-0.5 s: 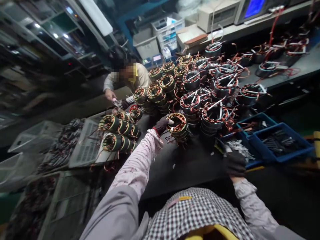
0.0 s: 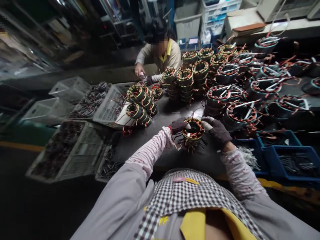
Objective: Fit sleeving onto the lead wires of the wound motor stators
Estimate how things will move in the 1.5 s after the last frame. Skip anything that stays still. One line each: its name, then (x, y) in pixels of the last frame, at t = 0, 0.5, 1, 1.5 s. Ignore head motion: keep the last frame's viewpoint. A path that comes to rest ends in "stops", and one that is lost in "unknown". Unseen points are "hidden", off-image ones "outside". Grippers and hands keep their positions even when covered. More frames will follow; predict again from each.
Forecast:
copper-wound motor stator: (194, 125) (191, 138) (191, 140) (188, 143)

